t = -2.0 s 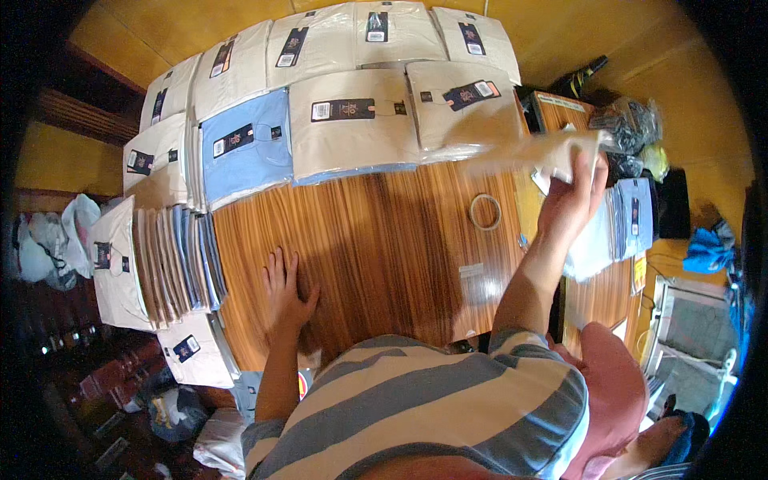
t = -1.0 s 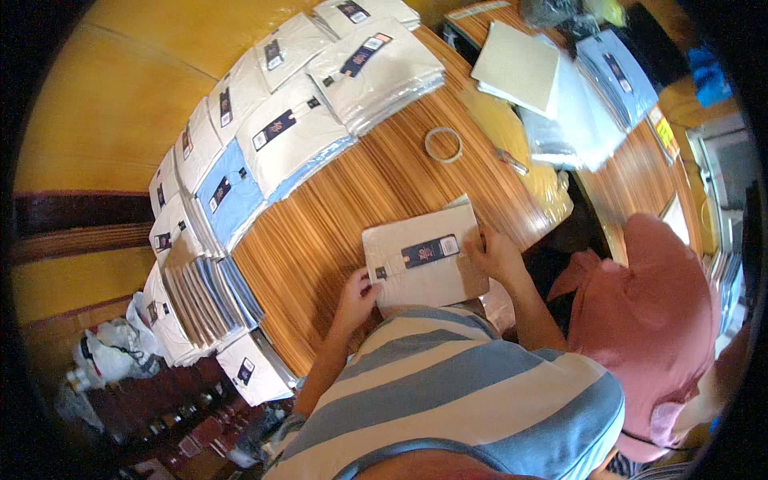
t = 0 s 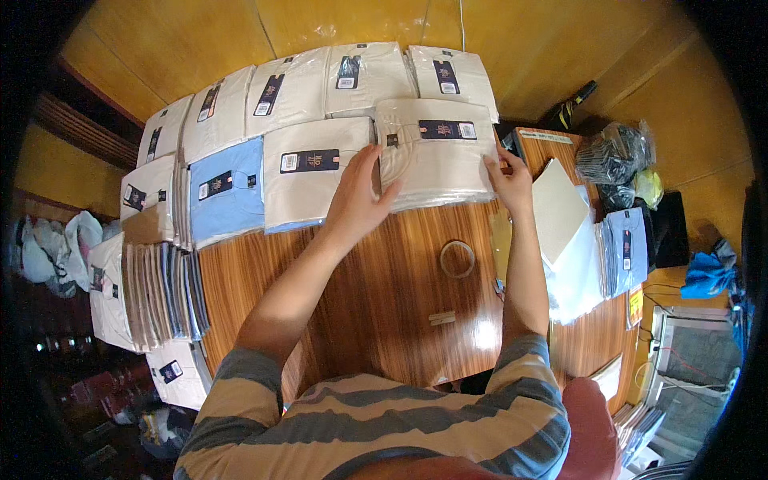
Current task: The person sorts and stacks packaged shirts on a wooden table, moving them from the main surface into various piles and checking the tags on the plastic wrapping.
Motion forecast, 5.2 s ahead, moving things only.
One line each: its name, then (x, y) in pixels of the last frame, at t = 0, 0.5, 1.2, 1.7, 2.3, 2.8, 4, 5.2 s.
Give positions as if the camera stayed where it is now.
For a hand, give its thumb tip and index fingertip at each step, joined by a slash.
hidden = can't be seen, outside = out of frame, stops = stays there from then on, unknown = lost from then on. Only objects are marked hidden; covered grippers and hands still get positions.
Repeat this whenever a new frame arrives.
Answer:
cream packaged shirt with navy tag: (366, 76) (366, 76) (331, 57) (287, 254) (438, 140) (435, 142) (432, 151) (432, 151)
left hand: (397, 183)/(377, 148) (339, 325)/(331, 300) (341, 322)/(331, 295) (245, 289)/(260, 263) (395, 128)/(383, 113) (412, 202)/(397, 135) (433, 149)/(429, 120) (432, 152)/(430, 123)
right hand: (486, 159)/(498, 153) (436, 79)/(447, 76) (329, 38)/(337, 36) (456, 303)/(367, 237) (477, 130)/(488, 127) (482, 135)/(487, 134) unknown

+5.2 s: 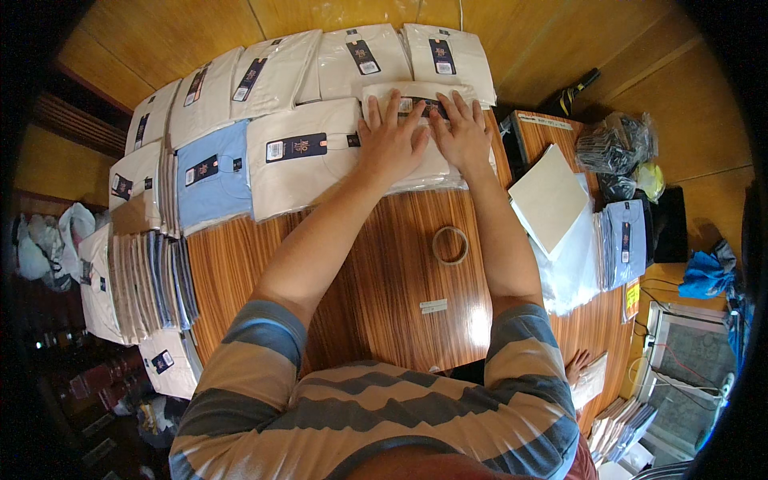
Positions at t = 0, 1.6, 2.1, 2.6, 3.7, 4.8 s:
cream packaged shirt with navy tag: (362, 60) (362, 60) (362, 60) (362, 60) (350, 59) (315, 23)
left hand: (425, 134)/(422, 103) (423, 134)/(421, 104) (424, 135)/(421, 105) (425, 134)/(421, 104) (317, 312)/(305, 279) (297, 310)/(281, 286)
right hand: (432, 117)/(443, 95) (431, 118)/(442, 97) (432, 118)/(442, 97) (431, 118)/(442, 97) (367, 80)/(370, 64) outside

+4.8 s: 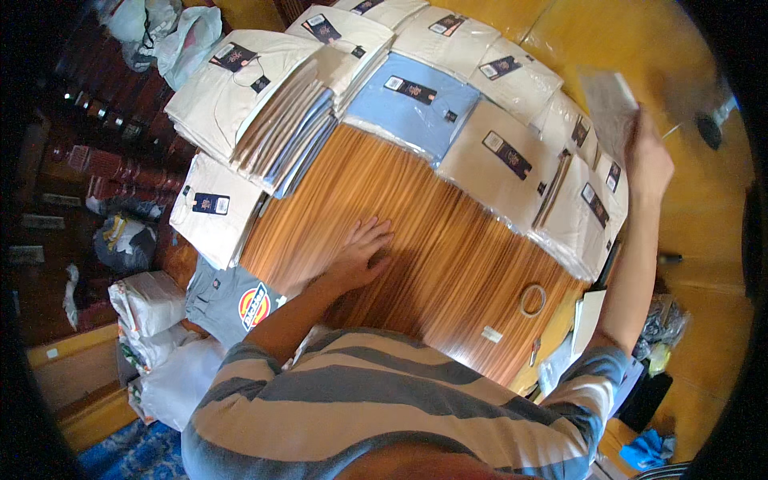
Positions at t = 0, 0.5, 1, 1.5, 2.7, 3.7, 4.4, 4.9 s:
cream packaged shirt with navy tag: (610, 110) (408, 287) (427, 216) (389, 8) (329, 36) stops
cream packaged shirt with navy and orange tags: (446, 36) (446, 36) (446, 36) hidden (444, 37) (482, 204) (445, 314) (440, 321)
left hand: (389, 261)/(391, 232) (335, 235)/(402, 238) (382, 274)/(412, 226) (135, 245)/(163, 186) (134, 179)/(143, 167) (296, 231)/(323, 238) (423, 229)/(437, 211) (490, 172)/(504, 158)
right hand: (639, 128)/(641, 109) (440, 348)/(434, 337) (477, 282)/(495, 260) (432, 18)/(452, 16) (447, 58)/(445, 63) (548, 262)/(544, 253) (462, 356)/(451, 348) (455, 353)/(449, 343)

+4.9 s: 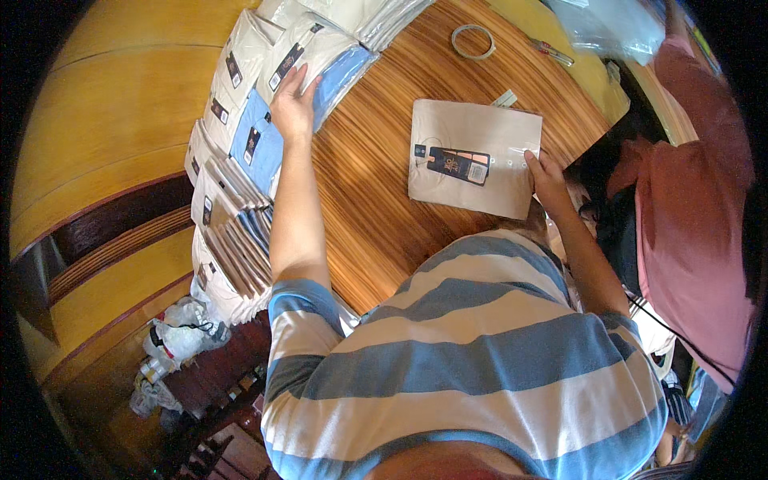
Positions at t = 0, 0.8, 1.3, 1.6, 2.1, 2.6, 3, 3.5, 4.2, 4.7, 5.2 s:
cream packaged shirt with navy and orange tags: (474, 158) (434, 104) (289, 67) (302, 67) (304, 64) (285, 76) stops
cream packaged shirt with navy tag: (242, 58) (242, 58) (242, 58) (242, 58) (235, 56) (138, 152) (326, 194) (148, 292) (185, 211) (198, 212) (189, 225)
left hand: (317, 81)/(303, 68) (386, 161)/(388, 141) (279, 114)/(276, 109) (291, 106)/(284, 102) (294, 101)/(280, 103) (263, 148)/(262, 134) (333, 215)/(337, 186) (178, 315)/(159, 289) (185, 229)/(190, 224) (214, 230)/(217, 228) (201, 299)/(201, 292)
right hand: (527, 152)/(519, 153) (456, 78)/(449, 72) (296, 28)/outside (279, 28)/(284, 14) (247, 32)/(260, 24) (154, 65)/(160, 52) (404, 113)/(399, 103) (222, 140)/(230, 85) (187, 167)/(184, 143) (212, 188)/(211, 153) (255, 41)/(265, 18)

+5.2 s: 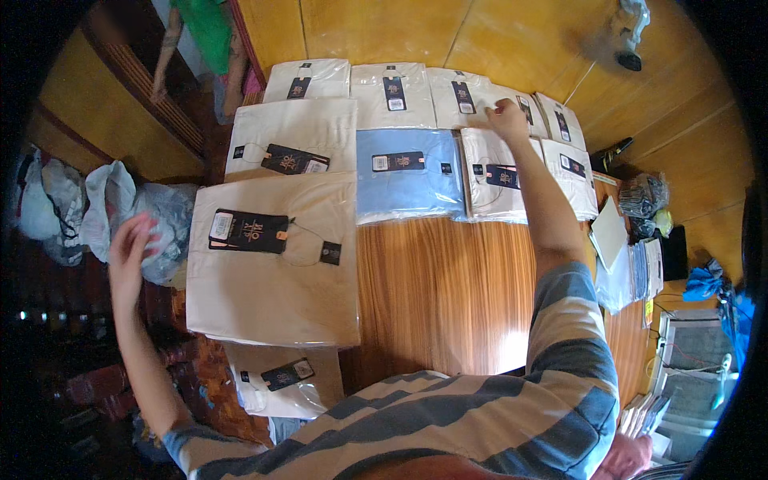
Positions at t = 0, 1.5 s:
cream packaged shirt with navy tag: (462, 98) (478, 220)
left hand: (143, 228)/(146, 215) (479, 366)/(446, 324)
right hand: (483, 108)/(499, 105) (536, 308)/(560, 260)

